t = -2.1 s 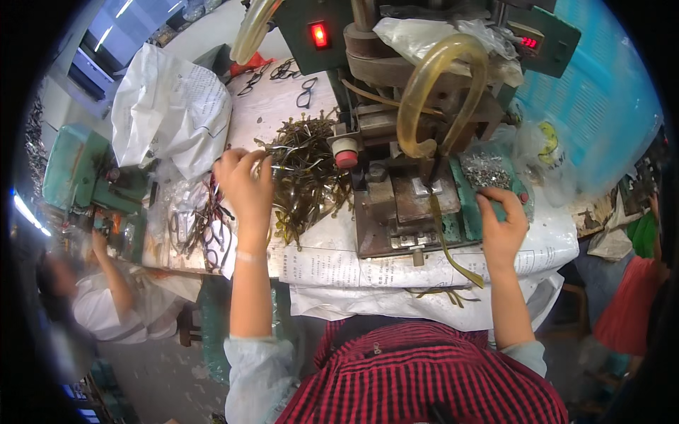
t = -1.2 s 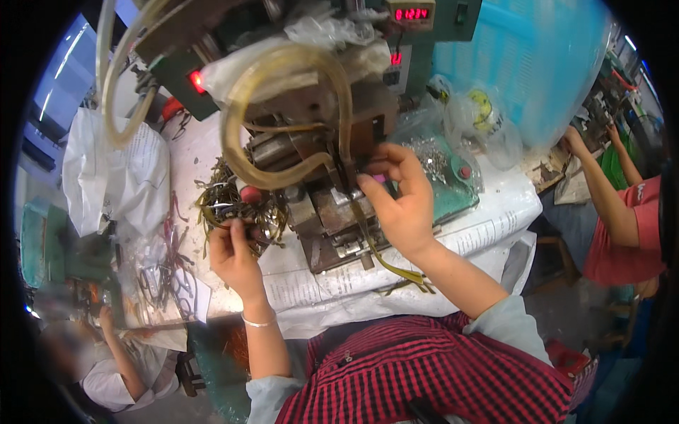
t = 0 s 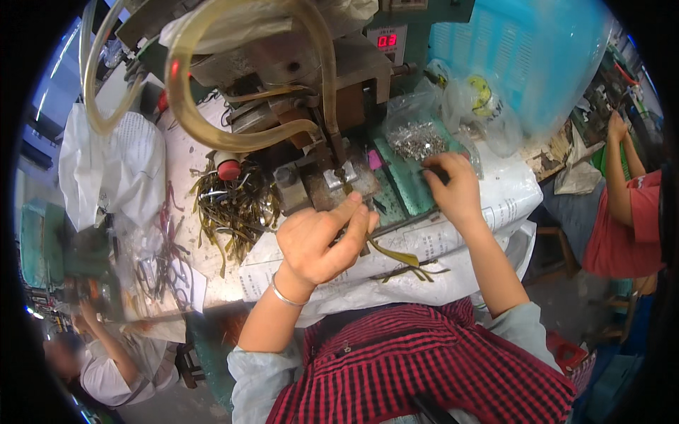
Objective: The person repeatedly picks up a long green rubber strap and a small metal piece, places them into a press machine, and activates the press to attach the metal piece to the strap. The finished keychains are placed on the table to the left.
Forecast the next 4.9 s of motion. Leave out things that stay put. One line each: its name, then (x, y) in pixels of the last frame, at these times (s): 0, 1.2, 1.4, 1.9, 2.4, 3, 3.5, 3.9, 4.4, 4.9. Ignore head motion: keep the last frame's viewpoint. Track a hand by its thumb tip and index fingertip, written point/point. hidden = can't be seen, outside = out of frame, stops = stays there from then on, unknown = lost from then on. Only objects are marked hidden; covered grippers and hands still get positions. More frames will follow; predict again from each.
olive green strap: (373, 244) (391, 231) (391, 231) hidden hidden hidden hidden hidden hidden hidden
olive green strap: hidden hidden hidden (186, 232) (347, 211) (347, 209) (366, 241) (366, 241) (366, 241) hidden
left hand: (364, 215)/(366, 214) (218, 224)/(214, 204) (230, 223)/(229, 202) (195, 230)/(200, 225) (375, 273)/(381, 250) (377, 272)/(394, 246) (210, 236)/(206, 232) (213, 253)/(205, 246) (225, 202)/(225, 199) (189, 189)/(193, 184)
right hand: (429, 172)/(431, 164) (478, 182)/(475, 174) (410, 163)/(406, 148) (338, 193)/(350, 134) (417, 184)/(410, 169) (430, 172)/(432, 162) (444, 165)/(443, 155) (436, 154)/(434, 146) (363, 154)/(378, 120) (336, 192)/(352, 134)

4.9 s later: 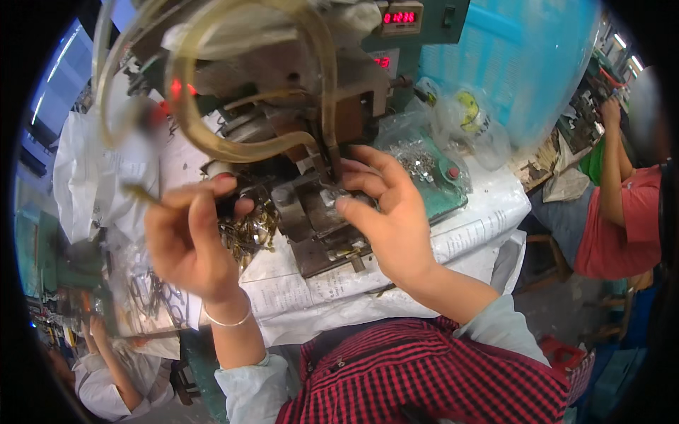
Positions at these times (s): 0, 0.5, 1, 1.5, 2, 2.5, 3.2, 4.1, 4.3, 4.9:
olive green strap: (161, 202) (366, 265) (368, 251) hidden hidden hidden hidden hidden hidden hidden
olive green strap: hidden hidden hidden hidden hidden (182, 202) (208, 257) (212, 269) (207, 242) (189, 209)
small silver metal piece: hidden hidden hidden hidden hidden hidden hidden (399, 163) (334, 170) (331, 186)
left hand: (197, 199)/(200, 193) (360, 242)/(362, 240) (335, 271)/(320, 257) (234, 263)/(235, 247) (229, 220)/(229, 206) (216, 187)/(221, 183) (235, 238)/(239, 233) (249, 235)/(241, 223) (232, 223)/(238, 216) (211, 193)/(222, 181)
right hand: (337, 205)/(352, 149) (443, 173)/(447, 153) (433, 192)/(435, 191) (409, 175)/(409, 167) (391, 194)/(388, 184) (341, 184)/(353, 145) (379, 163)/(378, 152) (401, 165)/(397, 156) (344, 176)/(334, 164) (335, 190)/(327, 149)

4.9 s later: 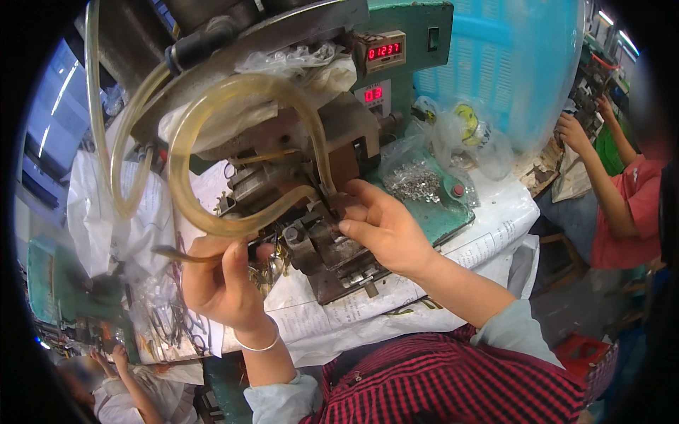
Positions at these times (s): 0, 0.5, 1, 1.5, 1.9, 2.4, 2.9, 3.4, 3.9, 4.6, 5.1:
olive green strap: (207, 259) (379, 288) (378, 287) (372, 275) (372, 275) (372, 275) hidden hidden hidden hidden hidden
olive green strap: hidden hidden hidden hidden (179, 258) (218, 249) (250, 270) (377, 288) (368, 279) stops
olive green strap: hidden hidden hidden hidden hidden hidden hidden hidden hidden (229, 287) (240, 267)
left hand: (225, 241)/(234, 228) (377, 262)/(377, 261) (378, 261)/(374, 257) (236, 271)/(237, 264) (192, 266)/(190, 268) (227, 246)/(229, 241) (225, 275)/(231, 265) (367, 262)/(369, 260) (354, 307)/(352, 300) (239, 290)/(237, 288) (244, 267)/(249, 266)
right hand: (342, 224)/(330, 185) (418, 212)/(401, 199) (425, 216)/(427, 209) (427, 193)/(426, 186) (464, 204)/(463, 196) (354, 211)/(356, 193) (364, 251)/(352, 197) (446, 186)/(442, 169) (431, 211)/(435, 207) (486, 222)/(485, 213) (354, 213)/(361, 182)

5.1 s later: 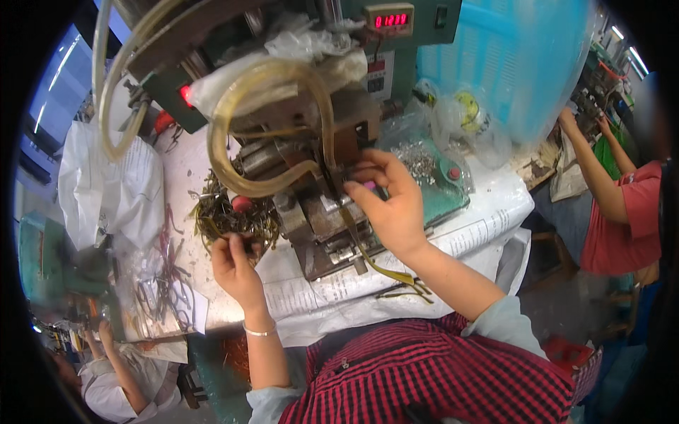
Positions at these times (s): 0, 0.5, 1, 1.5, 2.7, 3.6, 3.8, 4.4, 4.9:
olive green strap: (228, 238) (341, 293) (372, 264) (365, 256) (365, 256) hidden hidden hidden hidden
olive green strap: hidden hidden hidden hidden (210, 243) (378, 259) (376, 264) (366, 254) (366, 254)
left hand: (233, 239)/(237, 239) (334, 261)/(335, 259) (365, 246)/(368, 243) (228, 287)/(219, 283) (214, 244)/(204, 239) (374, 241)/(363, 243) (368, 252)/(365, 244) (229, 240)/(224, 240) (226, 236)/(220, 231)
right hand: (350, 187)/(359, 156) (351, 223)/(348, 160) (429, 187)/(431, 177) (435, 195)/(434, 192) (344, 192)/(356, 157) (428, 201)/(425, 190) (420, 193)/(420, 187) (425, 180)/(421, 174) (367, 178)/(366, 153)

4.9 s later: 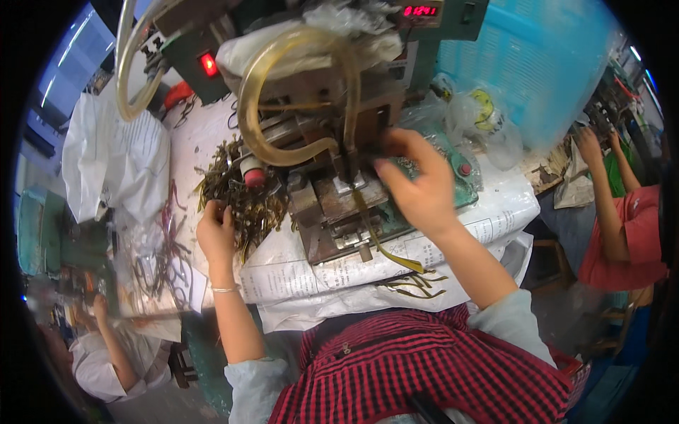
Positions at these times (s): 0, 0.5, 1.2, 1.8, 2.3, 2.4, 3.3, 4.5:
olive green strap: (217, 210) (194, 206) (169, 267) (194, 209) (241, 232) (214, 237) (368, 257) (432, 222)
small silver metal piece: hidden (355, 166) (350, 166) (362, 168) (350, 182) (346, 179) hidden hidden
left hand: (231, 213)/(225, 207) (191, 207)/(201, 207) (204, 240)/(208, 212) (232, 178)/(237, 172) (273, 215)/(276, 211) (242, 216)/(249, 208) (370, 218)/(374, 220) (251, 203)/(247, 195)
right hand: (382, 163)/(383, 138) (359, 171)/(371, 133) (357, 174)/(355, 160) (368, 174)/(374, 162) (373, 163)/(373, 144) (353, 179)/(359, 148) (438, 157)/(448, 125) (449, 173)/(448, 165)

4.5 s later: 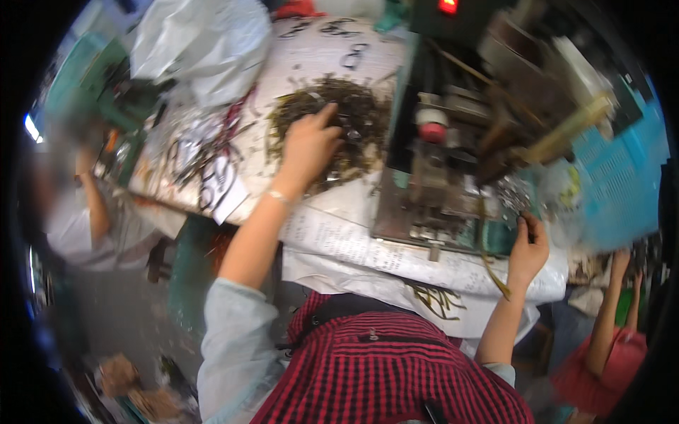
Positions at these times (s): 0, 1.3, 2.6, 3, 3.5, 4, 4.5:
olive green strap: hidden hidden (264, 143) (310, 146) (408, 112) (462, 264) (466, 260)
left hand: (335, 144)/(336, 135) (473, 231)/(481, 231) (272, 162)/(268, 155) (316, 151)/(318, 133) (410, 119)/(417, 115) (469, 235)/(480, 237) (453, 253)/(471, 242)
right hand: (521, 222)/(524, 215) (511, 230)/(509, 210) (526, 235)/(528, 226) (516, 206)/(525, 191) (472, 184)/(496, 155) (533, 204)/(552, 188) (504, 230)/(508, 228)

